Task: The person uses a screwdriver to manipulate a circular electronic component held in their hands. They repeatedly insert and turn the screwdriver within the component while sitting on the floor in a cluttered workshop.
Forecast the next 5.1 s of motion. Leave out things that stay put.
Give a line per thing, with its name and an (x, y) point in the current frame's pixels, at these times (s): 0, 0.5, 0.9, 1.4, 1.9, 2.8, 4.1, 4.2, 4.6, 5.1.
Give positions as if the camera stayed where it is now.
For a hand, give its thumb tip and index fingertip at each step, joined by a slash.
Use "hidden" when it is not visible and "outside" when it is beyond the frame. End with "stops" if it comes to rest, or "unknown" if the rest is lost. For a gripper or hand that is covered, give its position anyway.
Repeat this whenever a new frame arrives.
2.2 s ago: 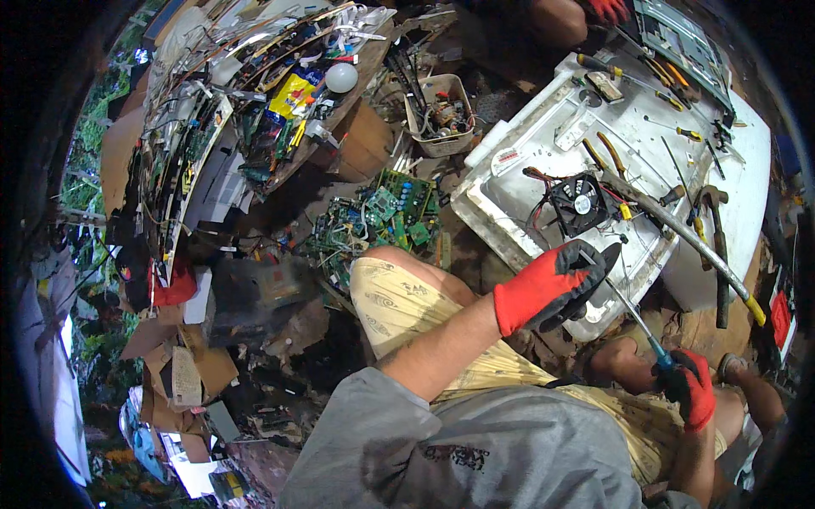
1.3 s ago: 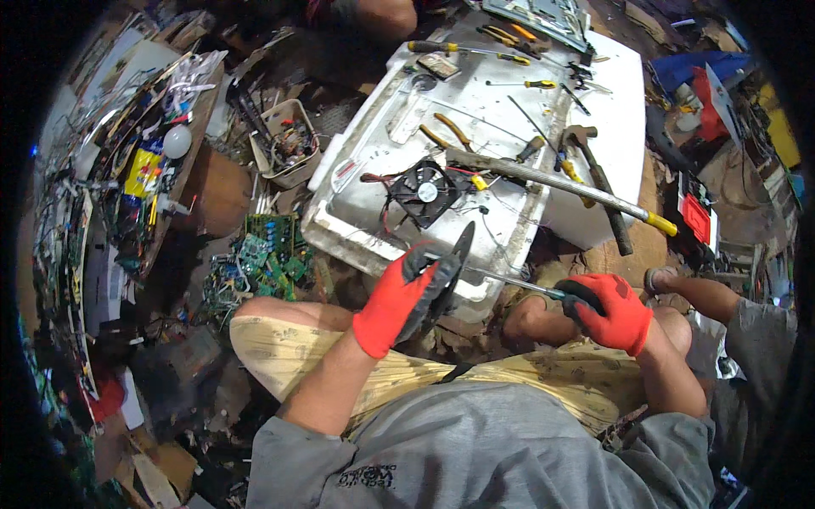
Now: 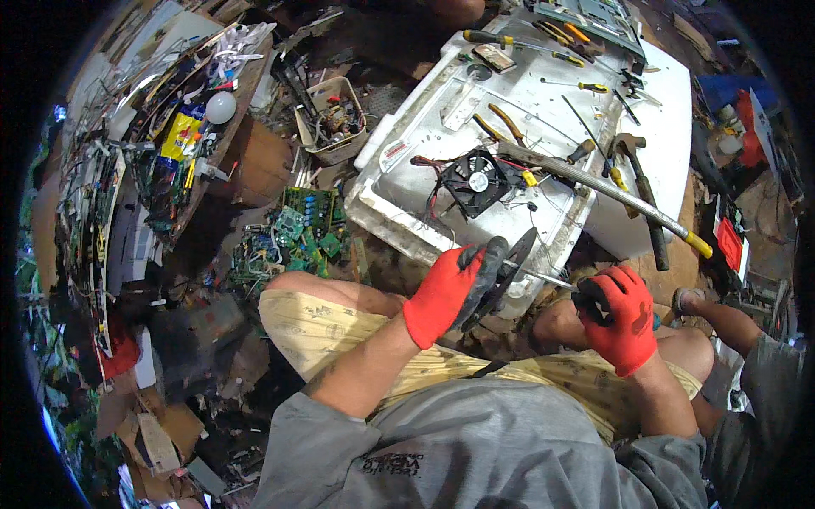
long screwdriver with blue handle: (570, 288) (585, 298) (636, 321) (619, 321) (616, 320) (611, 311) hidden hidden hidden (582, 316)
black metal ring plate with bolts: (507, 274) (510, 279) (514, 272) (523, 280) (514, 277) (515, 280) (515, 287) (522, 286) (521, 285) (499, 268)
left hand: (486, 253)/(494, 263) (498, 264)/(502, 251) (490, 262)/(495, 274) (500, 250)/(495, 293) (492, 258)/(496, 268) (484, 273)/(496, 266) (415, 231)/(417, 206) (336, 150)/(356, 131) (355, 161)/(364, 143) (485, 287)/(486, 243)
right hand: (589, 308)/(591, 284) (575, 315)/(578, 283) (559, 322)/(558, 283) (553, 322)/(551, 290) (542, 313)/(543, 273) (535, 303)/(538, 270) (553, 300)/(541, 271) (558, 301)/(547, 270) (551, 293)/(542, 268) (579, 227)/(564, 211)

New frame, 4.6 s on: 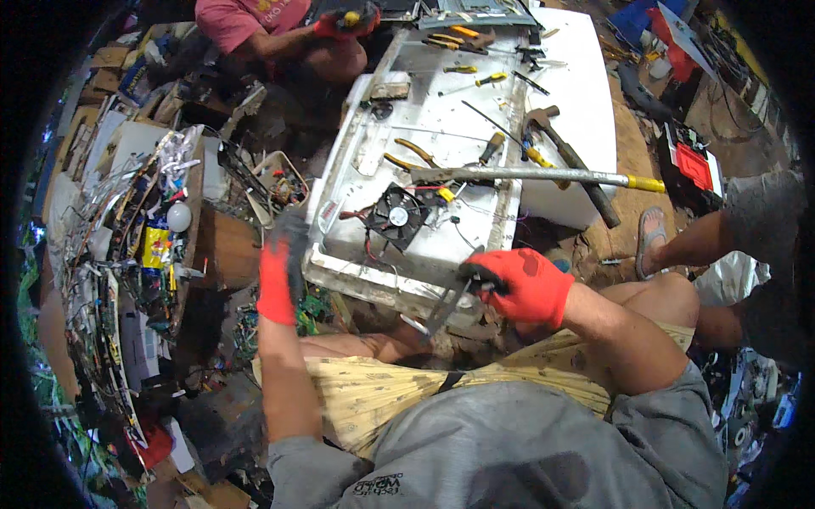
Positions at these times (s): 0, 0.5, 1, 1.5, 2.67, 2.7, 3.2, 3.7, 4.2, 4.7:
long screwdriver with blue handle: hidden (521, 306) (509, 295) (498, 318) (506, 324) (505, 323) (501, 321) (497, 321) (500, 338) (500, 339)
black metal ring plate with bolts: (452, 296) (428, 288) (416, 292) (413, 295) (426, 300) (425, 300) (420, 302) (419, 300) (420, 313) (419, 322)
left hand: (287, 234)/(293, 215) (415, 309)/(412, 269) (382, 285)/(393, 279) (376, 287)/(385, 281) (399, 302)/(398, 296) (400, 302)/(399, 296) (392, 298)/(395, 293) (383, 290)/(389, 291) (392, 300)/(400, 305) (395, 307)/(399, 308)
right hand: (484, 295)/(467, 275) (486, 225)/(471, 215) (525, 358)/(521, 313) (546, 353)/(532, 316) (566, 329)/(552, 332) (564, 333)/(550, 331) (552, 355)/(542, 326) (559, 341)/(528, 325) (555, 369)/(543, 347) (553, 379)/(533, 343)

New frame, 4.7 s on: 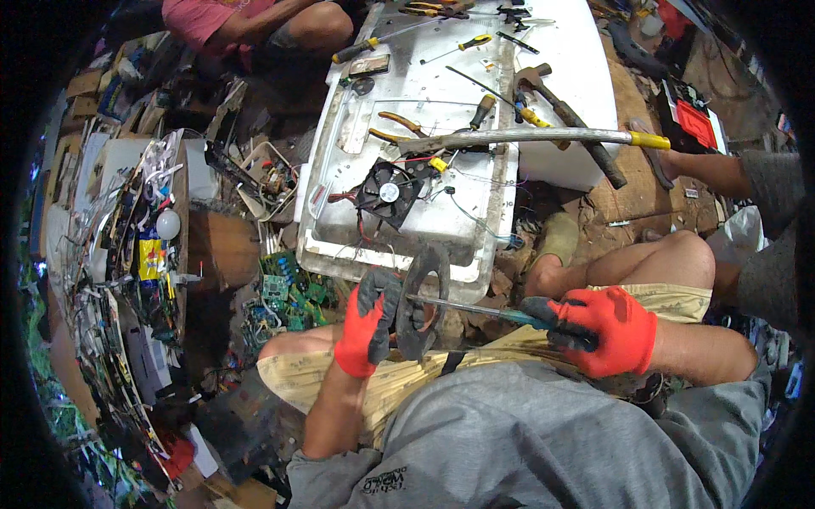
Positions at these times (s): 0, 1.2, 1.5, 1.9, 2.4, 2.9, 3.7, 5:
long screwdriver with blue handle: (509, 314) (488, 332) (484, 327) (469, 318) (471, 317) (494, 298) (515, 195) (534, 184)
black metal ring plate with bolts: (423, 302) (406, 293) (404, 292) (394, 289) (394, 285) (398, 283) (501, 264) (521, 253)
left hand: (396, 289)/(400, 289) (371, 287)/(377, 290) (368, 282)/(375, 288) (354, 281)/(361, 281) (362, 283)/(360, 275) (377, 289)/(378, 275) (473, 261)/(493, 227) (383, 116)/(392, 105)
right hand: (569, 355)/(546, 317) (548, 368)/(530, 334) (544, 361)/(524, 323) (548, 335)/(519, 323) (541, 355)/(518, 324) (554, 325)/(526, 285) (518, 262)/(522, 236) (535, 252)/(542, 232)

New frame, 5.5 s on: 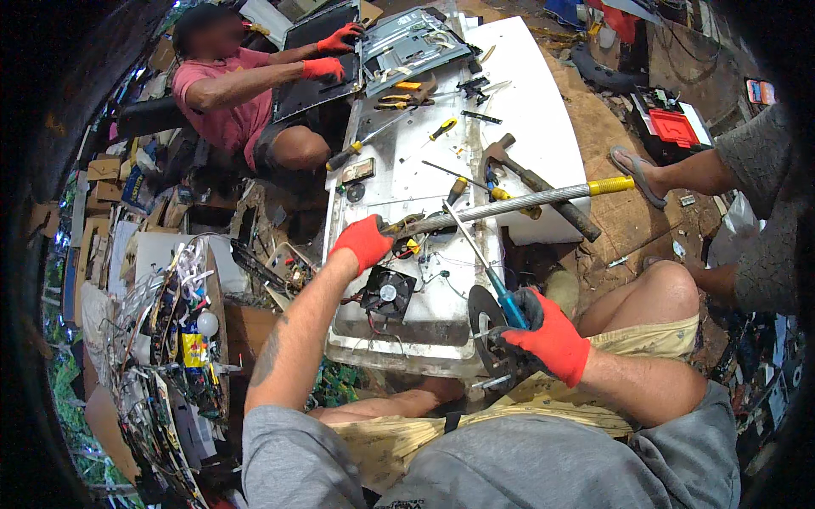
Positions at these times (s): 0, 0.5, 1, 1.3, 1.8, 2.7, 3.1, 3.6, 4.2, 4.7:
long screwdriver with blue handle: (493, 276) (498, 272) (503, 274) (489, 283) (480, 289) (464, 301) (451, 322) (504, 389) stops
black metal ring plate with bolts: (492, 338) (495, 332) (494, 333) (480, 338) (475, 345) (468, 353) (445, 361) (433, 387) stops
pliers with yellow-orange handles: (401, 227) (374, 204) (390, 302) (455, 371) (451, 383) (457, 386) (411, 383) (398, 406) stops
left hand: (389, 239)/(378, 228) (367, 218)/(363, 229) (372, 351)/(381, 331) (446, 413)/(446, 382) (463, 420)/(455, 408) (478, 416)/(464, 365) (427, 413)/(427, 388) (409, 438)/(411, 409) (413, 438)/(418, 404) (413, 436)/(417, 404)
right hand: (500, 333)/(508, 313) (504, 332)/(510, 311) (510, 325)/(514, 306) (495, 337)/(501, 319) (484, 344)/(494, 325) (474, 357)/(483, 339) (482, 364)/(476, 333) (560, 410)/(544, 379) stops

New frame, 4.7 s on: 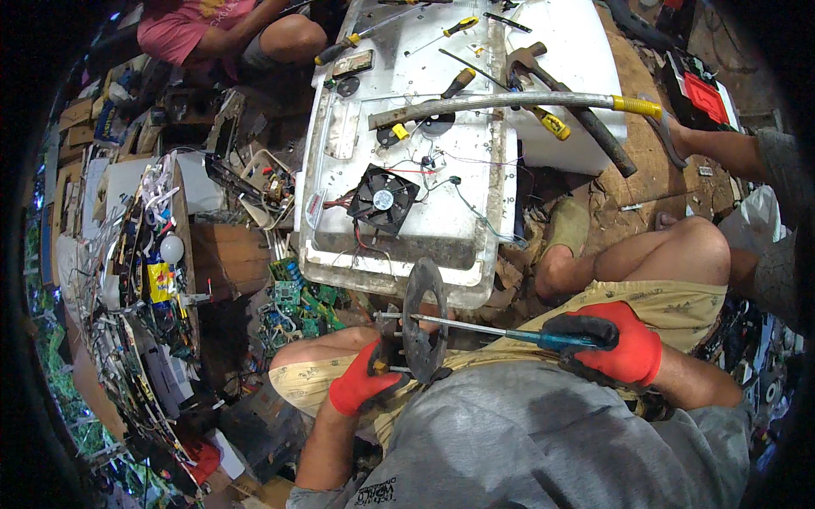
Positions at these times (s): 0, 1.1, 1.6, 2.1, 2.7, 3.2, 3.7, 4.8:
long screwdriver with blue handle: (513, 333) (526, 326) (524, 326) (510, 312) (513, 311) (516, 312) (512, 308) (510, 292)
pliers with yellow-orange handles: (386, 342) (396, 355) (393, 355) (388, 349) (387, 348) (391, 350) (391, 353) (394, 345)
left hand: (402, 381)/(405, 340) (411, 388)/(413, 349) (407, 386)/(413, 348) (405, 380)/(401, 346) (407, 382)/(401, 347) (409, 383)/(408, 349) (415, 387)/(416, 359) (411, 379)/(416, 344)
right hand: (578, 361)/(558, 325) (586, 319)/(578, 331) (589, 347)/(572, 310) (577, 330)/(549, 297) (585, 320)/(554, 282) (586, 316)/(563, 301) (589, 320)/(559, 297) (583, 317)/(551, 279)

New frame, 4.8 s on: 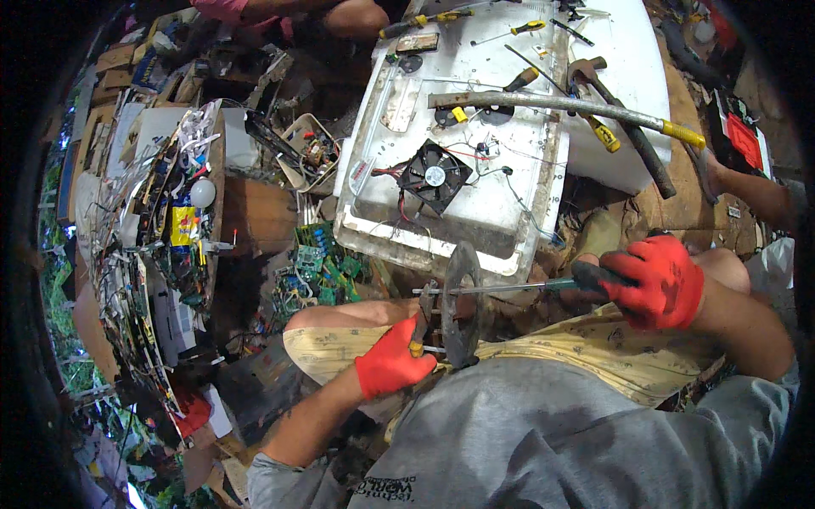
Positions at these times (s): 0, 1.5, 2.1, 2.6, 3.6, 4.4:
right hand: (615, 319)/(590, 278) (612, 323)/(601, 286) (614, 319)/(603, 288) (640, 272)/(624, 260) (651, 286)/(643, 278) (648, 298)/(638, 281)

